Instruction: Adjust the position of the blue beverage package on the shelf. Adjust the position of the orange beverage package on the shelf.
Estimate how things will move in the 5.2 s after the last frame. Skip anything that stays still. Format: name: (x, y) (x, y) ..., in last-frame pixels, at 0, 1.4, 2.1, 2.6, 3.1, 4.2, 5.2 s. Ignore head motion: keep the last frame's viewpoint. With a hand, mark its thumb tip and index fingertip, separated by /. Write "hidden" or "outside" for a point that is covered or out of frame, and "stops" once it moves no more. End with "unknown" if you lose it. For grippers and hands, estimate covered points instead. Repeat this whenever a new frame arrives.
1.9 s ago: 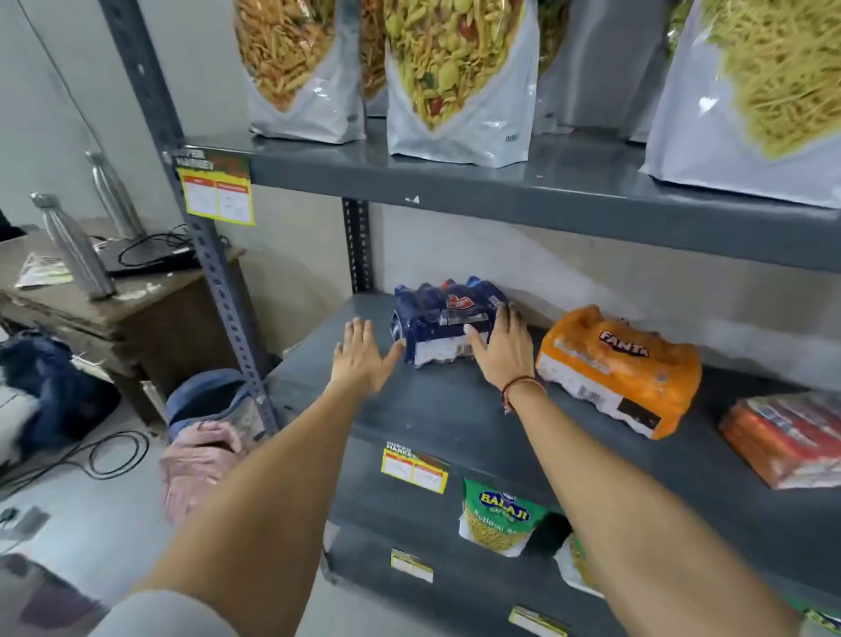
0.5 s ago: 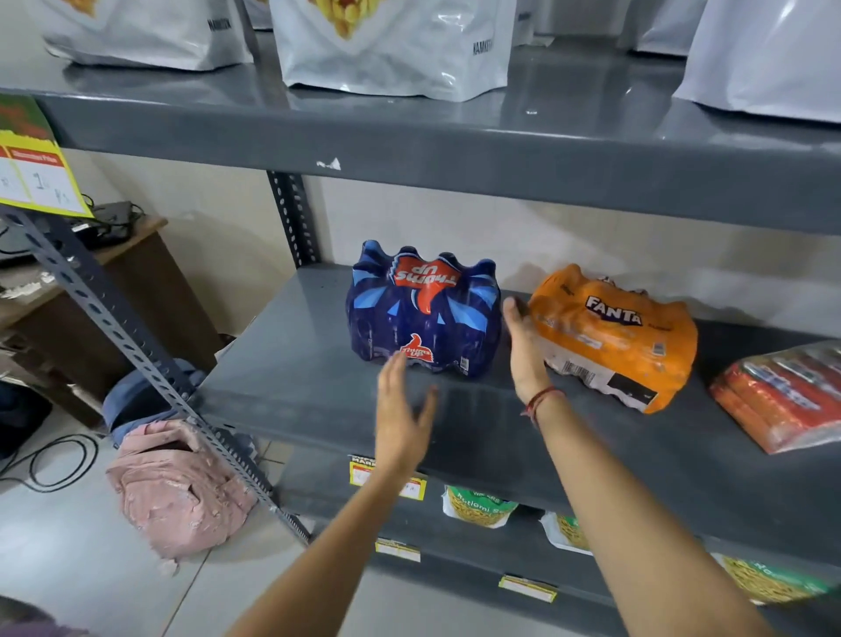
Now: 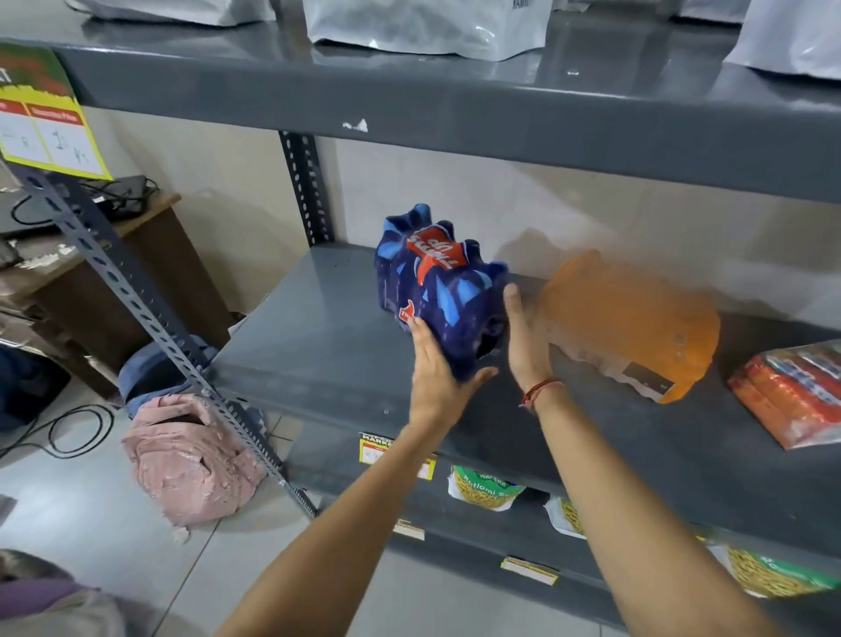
blue Thums Up bottle pack: (440, 289) (405, 305) (371, 338) (357, 337) (358, 339) (353, 345) (353, 345)
orange Fanta bottle pack: (628, 326) (628, 326) (628, 326) (628, 326) (628, 326) (617, 323) (610, 357)
left hand: (496, 367)/(420, 312) (344, 330)/(329, 304) (308, 374)/(290, 338) (310, 381)/(284, 358) (309, 382)/(286, 365) (578, 295)/(547, 285) (738, 470)/(633, 400)
right hand: (505, 287)/(496, 293) (434, 355)/(473, 330) (403, 397)/(447, 369) (400, 403)/(435, 371) (412, 405)/(441, 375) (677, 336)/(677, 343) (767, 322)/(700, 317)

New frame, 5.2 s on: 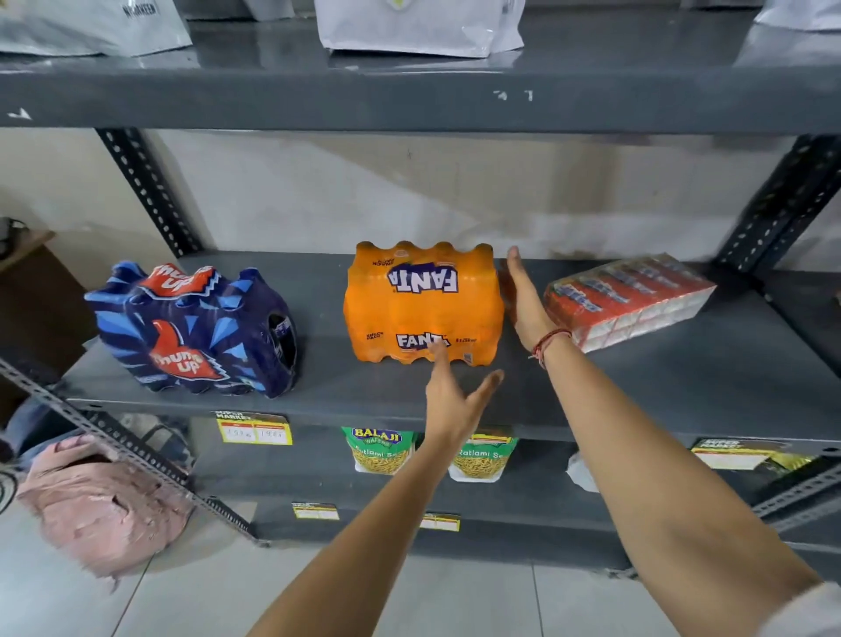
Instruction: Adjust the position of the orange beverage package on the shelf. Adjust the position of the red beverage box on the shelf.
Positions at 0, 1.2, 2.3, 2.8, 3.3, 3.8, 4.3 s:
orange Fanta bottle pack: (423, 303) (441, 304) (439, 338) (430, 339) (416, 337) stops
red Maaza juice carton pack: (628, 301) (628, 301) (628, 301) (628, 301) (628, 301) (616, 302) (659, 324)
left hand: (504, 368)/(439, 334) (400, 344)/(374, 326) (383, 380)/(362, 349) (382, 385)/(341, 357) (610, 353)/(589, 327) (601, 302)/(572, 302) (610, 346)/(581, 297)
right hand: (507, 248)/(488, 258) (476, 318)/(514, 293) (481, 370)/(517, 344) (485, 372)/(518, 341) (670, 317)/(687, 313) (666, 284)/(700, 282) (731, 348)/(783, 322)

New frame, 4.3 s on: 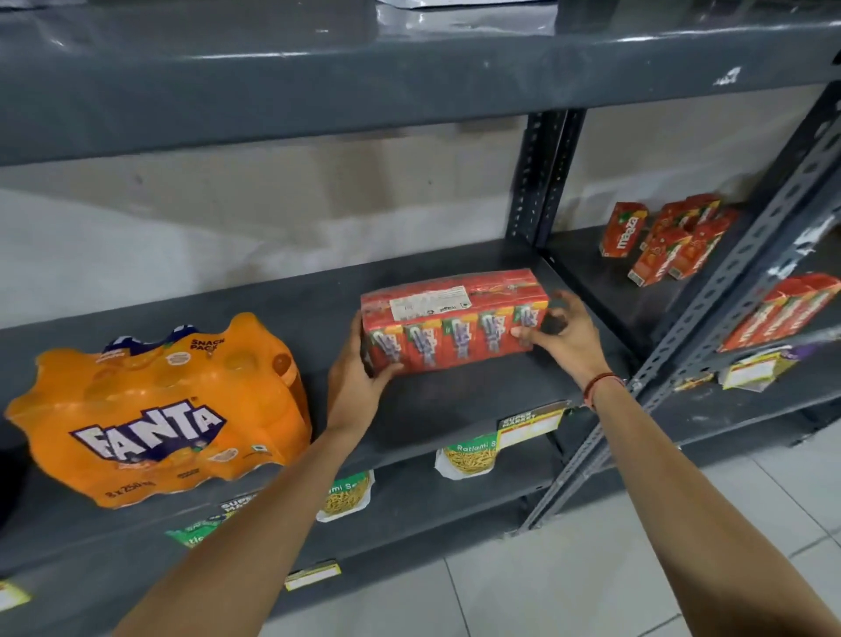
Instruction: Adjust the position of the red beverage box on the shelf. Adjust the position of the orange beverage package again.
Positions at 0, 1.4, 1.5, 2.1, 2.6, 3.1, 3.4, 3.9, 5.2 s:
orange Fanta bottle pack: (160, 412) (160, 412) (160, 412) (160, 412) (160, 412) (160, 412) (160, 412) (160, 412) (187, 415)
red Maaza juice carton pack: (455, 320) (467, 321) (464, 320) (464, 343) (465, 364) (467, 364) (495, 357) (513, 355) (538, 345)
left hand: (402, 361)/(366, 316) (418, 353)/(393, 330) (439, 364)/(399, 329) (414, 383)/(380, 344) (407, 418)/(376, 383) (416, 422)/(381, 402) (441, 418)/(411, 393) (457, 416)/(428, 388) (149, 504)/(98, 465)
right hand: (510, 333)/(549, 295) (538, 288)/(572, 282) (537, 274)/(557, 273) (524, 322)/(540, 320) (529, 355)/(556, 347) (536, 358)/(549, 357) (571, 340)/(572, 343) (592, 343)/(597, 341) (249, 453)/(293, 404)

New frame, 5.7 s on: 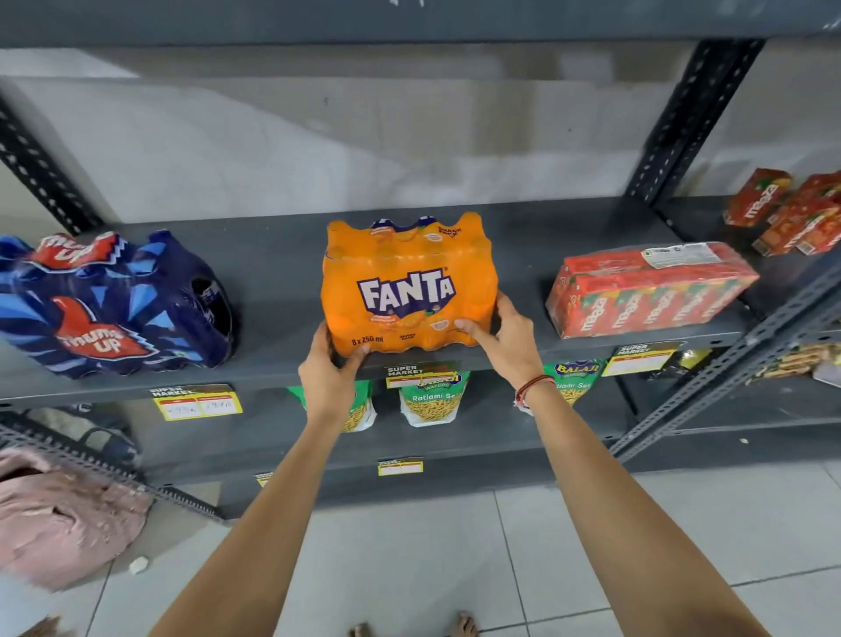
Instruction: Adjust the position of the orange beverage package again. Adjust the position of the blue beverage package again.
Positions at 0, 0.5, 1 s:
left hand: (367, 341)/(338, 319) (334, 343)/(312, 328) (55, 359)/(52, 362)
right hand: (455, 318)/(481, 292) (480, 314)/(513, 294) (209, 335)/(249, 290)

